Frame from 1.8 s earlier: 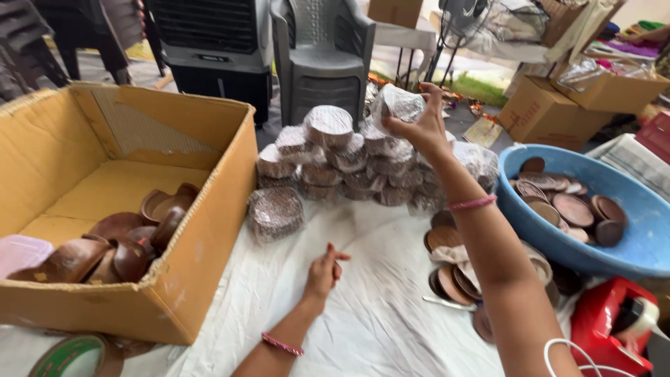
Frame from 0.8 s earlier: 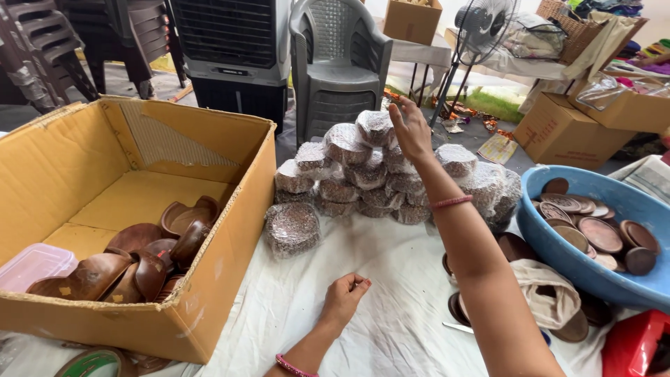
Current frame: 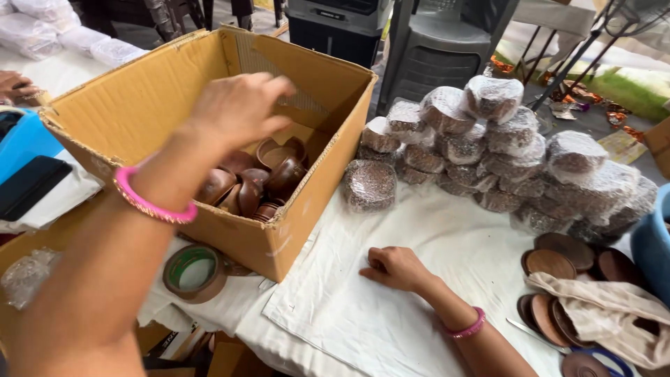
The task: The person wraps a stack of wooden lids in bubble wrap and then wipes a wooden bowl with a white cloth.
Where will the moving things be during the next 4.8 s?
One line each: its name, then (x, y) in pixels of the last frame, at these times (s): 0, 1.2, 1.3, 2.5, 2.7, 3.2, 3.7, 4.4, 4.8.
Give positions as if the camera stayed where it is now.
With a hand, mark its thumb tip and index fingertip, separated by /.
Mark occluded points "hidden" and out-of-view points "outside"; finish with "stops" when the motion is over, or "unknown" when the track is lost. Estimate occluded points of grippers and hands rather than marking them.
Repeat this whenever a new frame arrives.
dark wooden bowl: hidden (209, 121) (209, 119) (245, 132) (244, 114) (317, 34) (464, 183) (453, 227) (457, 236)
white wiping cloth: (607, 317) (607, 317) (607, 317) (607, 317) (607, 317) (607, 317) (618, 277) (465, 214) (486, 209)
left hand: (288, 133)/(286, 96) (227, 164)/(247, 142) (227, 164)/(247, 145) (240, 96)/(240, 79) (225, 65)/(229, 67) outside/(288, 10) (473, 175)/(452, 156) (447, 201)/(457, 203) (429, 202)/(463, 211)
right hand: (364, 273)/(379, 267) (365, 271)/(381, 266) (364, 270)/(380, 265) (361, 269)/(378, 266) (361, 267)/(380, 266) (383, 269)/(392, 260) (589, 263)/(612, 262) (484, 235)/(483, 221) (474, 231)/(502, 208)

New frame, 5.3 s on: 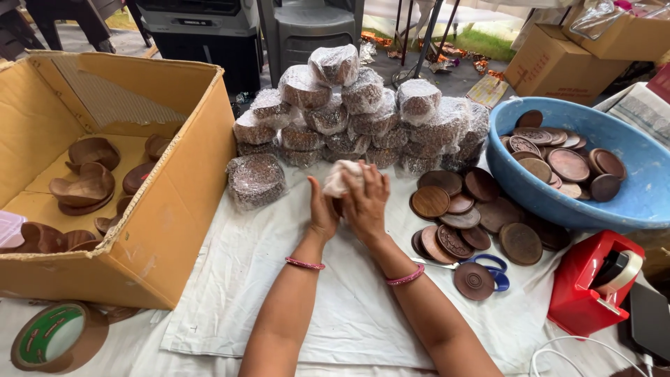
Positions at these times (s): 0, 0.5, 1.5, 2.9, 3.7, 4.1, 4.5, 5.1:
dark wooden bowl: (339, 197) (350, 201) (354, 184) (338, 175) (367, 193) (346, 193) (355, 198) (346, 199)
white wiping cloth: (341, 178) (355, 173) (336, 173) (317, 188) (375, 163) (344, 165) (373, 161) (360, 160)
left hand: (303, 178)/(342, 170) (312, 174)/(351, 177) (305, 168)/(346, 166) (281, 179)/(326, 170) (361, 201)/(364, 185) (315, 178)/(347, 172) (324, 175)/(354, 177) (309, 173)/(347, 175)
right hand: (341, 194)/(341, 172) (358, 185)/(360, 173) (333, 196)/(340, 167) (322, 210)/(317, 192) (377, 173)/(376, 160) (340, 192)/(339, 176) (369, 178)/(378, 157) (341, 191)/(347, 162)

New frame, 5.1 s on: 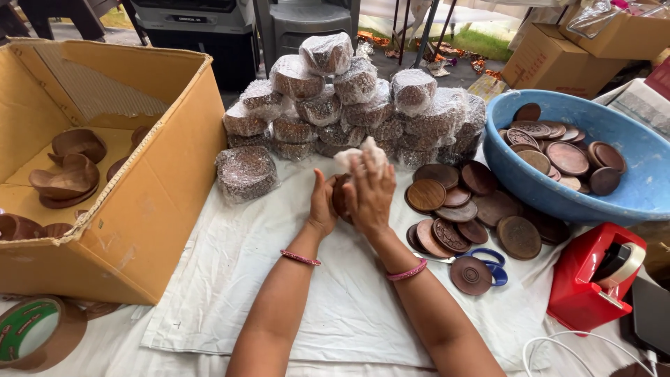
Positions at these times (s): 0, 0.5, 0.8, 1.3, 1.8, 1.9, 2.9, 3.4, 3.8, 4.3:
dark wooden bowl: (347, 196) (343, 189) (338, 191) (331, 188) (344, 178) (340, 179) (342, 183) (345, 182) (341, 183) (337, 183)
white wiping cloth: (361, 157) (372, 208) (351, 193) (338, 185) (349, 199) (334, 207) (334, 210) (336, 203) (338, 210) (343, 190)
left hand: (310, 169)/(347, 171) (303, 167)/(324, 168) (317, 171)/(336, 164) (307, 172)/(333, 164) (328, 174)/(349, 168) (310, 166)/(343, 162) (323, 173)/(345, 170) stops
right hand: (342, 187)/(349, 158) (380, 167)/(360, 174) (353, 185)/(352, 189) (340, 190)/(337, 182) (357, 179)/(358, 169) (340, 191)/(339, 173) (344, 196)/(343, 189) (344, 195)/(343, 178) (347, 210)/(343, 202) (338, 200)/(336, 180)

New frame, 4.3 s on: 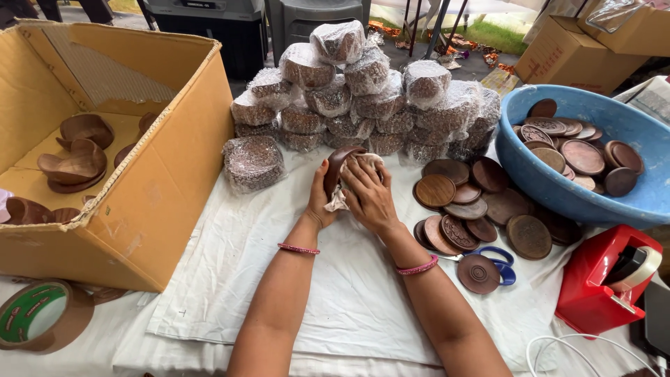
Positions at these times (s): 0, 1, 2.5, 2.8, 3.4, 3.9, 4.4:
dark wooden bowl: (345, 174) (352, 182) (360, 186) (362, 188) (364, 191) (369, 181) (368, 189)
white wiping cloth: (351, 181) (363, 181) (374, 168) (373, 163) (367, 166) (376, 192) (366, 167)
left hand: (326, 160)/(355, 157) (333, 166)/(345, 149) (358, 189)/(351, 163) (364, 194)/(356, 166) (362, 196)/(357, 167) (360, 192)/(353, 162) (366, 198)/(358, 165)
right hand: (346, 191)/(344, 171) (367, 178)/(379, 154) (385, 172)/(386, 152) (377, 170)/(375, 155) (374, 173)/(370, 157) (385, 175)/(387, 166) (371, 170)/(365, 156)

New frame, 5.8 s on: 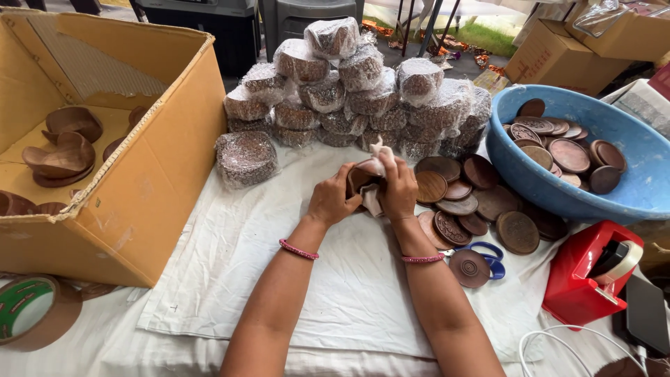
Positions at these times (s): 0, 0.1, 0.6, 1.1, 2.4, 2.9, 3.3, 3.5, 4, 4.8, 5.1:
dark wooden bowl: (365, 182) (364, 184) (369, 177) (355, 182) (354, 179) (354, 180) (360, 176) (357, 178) (355, 172) stops
white wiping cloth: (377, 171) (368, 164) (371, 196) (348, 159) (362, 164) (362, 161) (370, 191) (372, 171) (364, 197) (349, 179) (357, 168)
left hand: (355, 192)/(352, 162) (357, 194)/(354, 164) (357, 191)/(350, 160) (353, 192)/(343, 163) (358, 189)/(347, 158) (359, 189)/(348, 158) (357, 190)/(352, 160) (355, 190)/(352, 160) (360, 182)/(343, 157) (334, 162)/(332, 157) (342, 169)/(336, 156)
right hand: (384, 173)/(385, 152) (375, 170)/(370, 154) (380, 175)/(383, 162) (360, 179)/(356, 157) (366, 170)/(366, 148) (376, 170)/(373, 148) (377, 175)/(382, 158) (378, 177)/(383, 154) (369, 181)/(377, 173) (347, 196)/(340, 186) (341, 184)/(350, 164)

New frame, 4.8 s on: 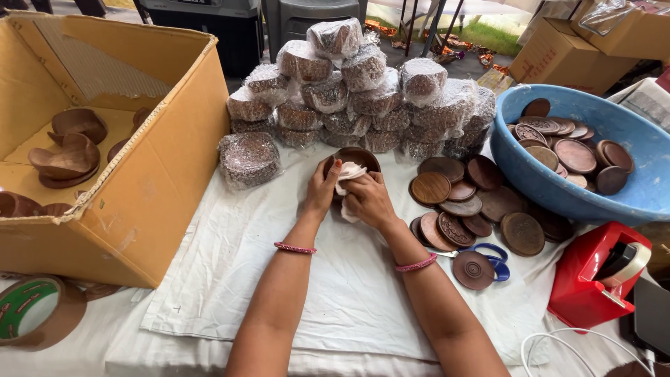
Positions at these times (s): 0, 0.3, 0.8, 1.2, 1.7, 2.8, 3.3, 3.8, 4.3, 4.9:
dark wooden bowl: (355, 173) (352, 173) (355, 172) (352, 172) (353, 177) (359, 176) (351, 178) (347, 171) (352, 169) (321, 159)
white wiping cloth: (351, 179) (358, 168) (355, 183) (345, 183) (352, 176) (340, 157) (354, 169) (346, 192) (354, 200) (346, 194)
left hand: (336, 162)/(334, 157) (344, 168)/(337, 156) (343, 168)/(334, 154) (335, 166)/(332, 155) (338, 168)/(334, 157) (352, 180)/(339, 158) (352, 180)/(338, 152) (335, 167)/(327, 151) (347, 173)/(333, 145) (301, 159)/(289, 151)
right hand: (348, 195)/(342, 186) (342, 183)/(351, 164) (347, 183)/(355, 184) (352, 186)/(344, 169) (356, 187)/(355, 180) (353, 183)/(349, 155) (354, 179)/(371, 152) (344, 193)/(339, 185) (355, 189)/(351, 177) (352, 191)/(355, 180)

